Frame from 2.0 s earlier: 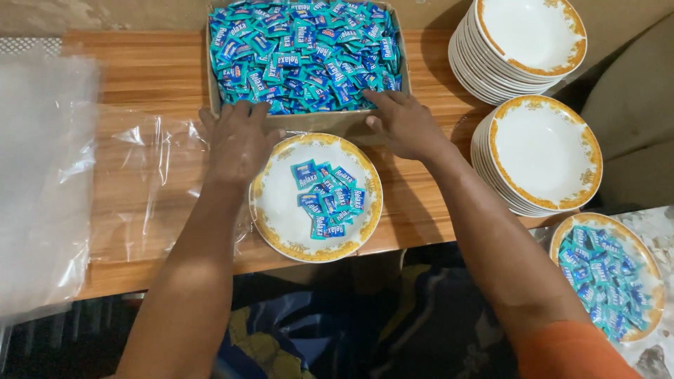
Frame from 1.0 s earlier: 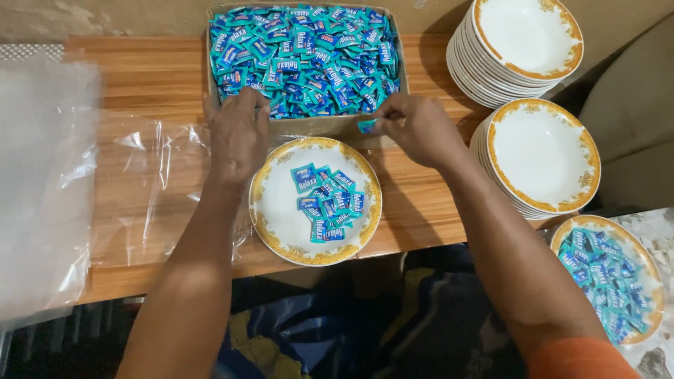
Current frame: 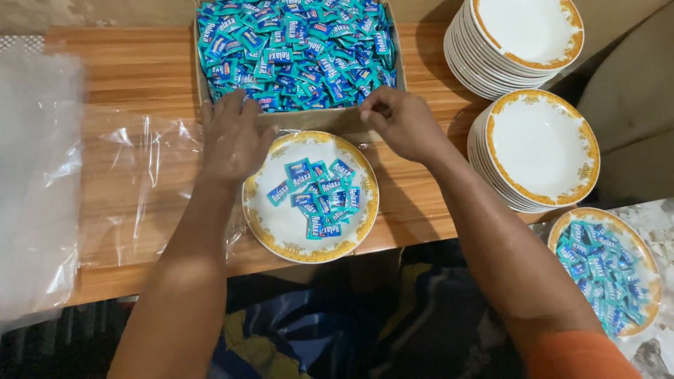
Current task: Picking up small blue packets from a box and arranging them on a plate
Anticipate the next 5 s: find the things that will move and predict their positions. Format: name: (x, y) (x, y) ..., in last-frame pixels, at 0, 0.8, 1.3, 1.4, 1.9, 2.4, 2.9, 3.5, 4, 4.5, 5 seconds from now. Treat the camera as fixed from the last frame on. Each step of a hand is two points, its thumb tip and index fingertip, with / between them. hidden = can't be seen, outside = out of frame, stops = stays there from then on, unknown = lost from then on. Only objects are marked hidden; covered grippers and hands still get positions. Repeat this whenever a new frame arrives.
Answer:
small blue candy packet: (268, 102) (268, 101) (310, 133) (332, 157) (332, 189) (332, 189) (332, 189) hidden hidden hidden hidden
small blue candy packet: hidden (370, 104) (391, 80) (391, 80) (335, 205) (335, 205) (335, 205) hidden hidden hidden hidden
small blue candy packet: hidden hidden hidden hidden hidden hidden (270, 100) (301, 147) (326, 183) stops
small blue candy packet: hidden hidden hidden hidden hidden hidden (382, 106) (377, 153) (361, 189) stops
left hand: (274, 119)/(261, 114) (261, 110)/(261, 91) (308, 140)/(306, 132) (323, 161)/(326, 153) (281, 125)/(264, 117) (285, 129)/(275, 121) (275, 112)/(269, 112) (326, 168)/(327, 163) (274, 128)/(244, 115) (259, 123)/(256, 117) (237, 110)/(237, 108)
right hand: (363, 133)/(361, 121) (367, 111)/(364, 99) (394, 90)/(397, 69) (396, 89)/(395, 77) (368, 128)/(364, 115) (375, 123)/(365, 111) (380, 113)/(371, 101) (380, 140)/(371, 136) (367, 117)/(369, 84) (378, 111)/(370, 103) (392, 90)/(390, 82)

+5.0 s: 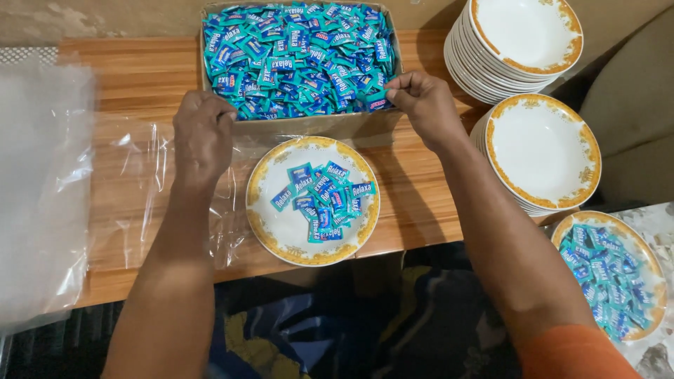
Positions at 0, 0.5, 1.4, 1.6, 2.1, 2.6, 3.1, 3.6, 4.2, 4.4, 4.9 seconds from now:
small blue candy packet: (377, 101) (373, 147) (332, 167) hidden hidden hidden hidden hidden hidden hidden hidden
small blue candy packet: hidden hidden (291, 130) (318, 149) (300, 175) stops
small blue candy packet: hidden hidden hidden hidden hidden hidden (378, 89) (373, 93) (334, 142) (335, 172) hidden
small blue candy packet: hidden hidden hidden hidden hidden hidden hidden (255, 108) (269, 111) (282, 117) (315, 144)
left hand: (236, 115)/(236, 113) (235, 101)/(239, 99) (279, 123)/(282, 120) (307, 144)/(308, 140) (280, 130)/(261, 117) (281, 131)/(264, 128) (253, 124)/(257, 120) (246, 113)/(245, 107) (263, 116)/(262, 112) (273, 125)/(273, 118) (306, 144)/(306, 138)
right hand: (388, 94)/(386, 85) (383, 126)/(380, 120) (334, 155)/(329, 147) (328, 156)/(328, 146) (365, 118)/(360, 100) (346, 113)/(343, 96) (391, 90)/(383, 77) (399, 82)/(387, 76) (360, 143)/(351, 147) (367, 152)/(362, 153) (357, 140)/(354, 144)

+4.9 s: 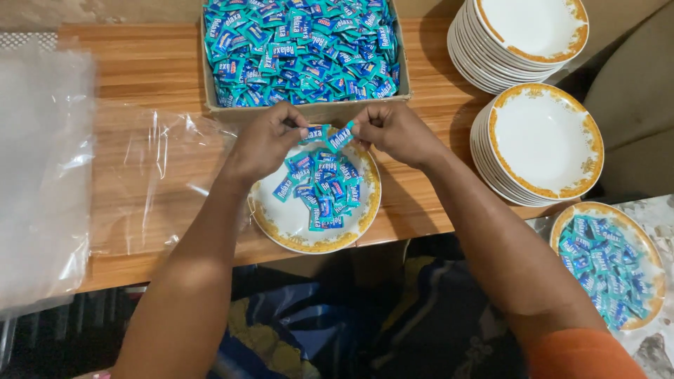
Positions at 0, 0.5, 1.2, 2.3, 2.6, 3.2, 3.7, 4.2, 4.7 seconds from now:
small blue candy packet: (340, 138) (330, 148) (328, 181) hidden hidden hidden hidden hidden hidden
small blue candy packet: hidden hidden hidden (290, 129) (304, 148) (330, 187) stops
small blue candy packet: hidden hidden hidden (362, 92) (371, 126) (344, 216) stops
left hand: (304, 134)/(305, 127) (314, 139)/(315, 134) (289, 112)/(277, 110) (285, 121)/(284, 117) (319, 160)/(318, 156) (267, 110)/(252, 107) (282, 123)/(260, 114) (284, 128)/(266, 116) (262, 103)/(267, 96)
right hand: (356, 130)/(353, 133) (342, 145)/(339, 140) (355, 108)/(351, 103) (377, 88)/(375, 91) (380, 127)/(380, 122) (377, 120)/(372, 112) (363, 93)/(352, 75) (359, 105)/(355, 95) (379, 84)/(371, 81)

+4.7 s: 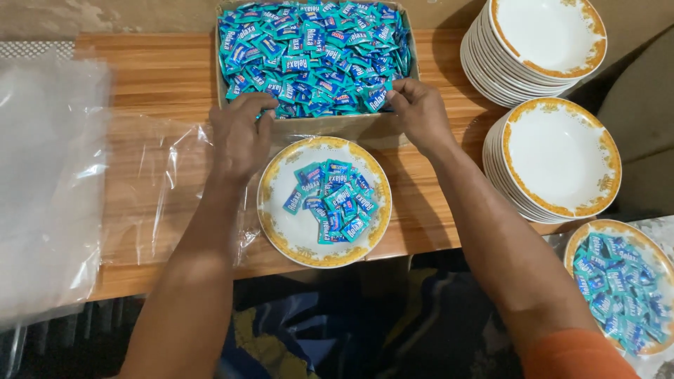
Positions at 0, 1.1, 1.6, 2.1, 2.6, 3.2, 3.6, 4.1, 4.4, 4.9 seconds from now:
small blue candy packet: (376, 98) (332, 160) hidden hidden hidden hidden hidden hidden hidden hidden
small blue candy packet: (270, 112) (331, 145) hidden hidden hidden hidden hidden hidden hidden hidden
small blue candy packet: hidden hidden hidden hidden hidden hidden hidden hidden (372, 105) (393, 101)
left hand: (273, 113)/(278, 107) (326, 146)/(326, 136) (328, 184)/(302, 173) (309, 184)/(305, 181) (289, 157)/(276, 165) (288, 142)/(276, 144) (293, 130)/(274, 110) (305, 127)/(302, 116) (293, 120)/(301, 113) (283, 112)/(278, 98)
right hand: (391, 95)/(382, 92) (342, 156)/(336, 142) (366, 191)/(360, 180) (344, 214)/(334, 183) (337, 217)/(325, 205) (346, 214)/(331, 210) (358, 183)/(347, 184) (376, 123)/(368, 109) (378, 120)/(375, 109) (401, 98)/(405, 98)

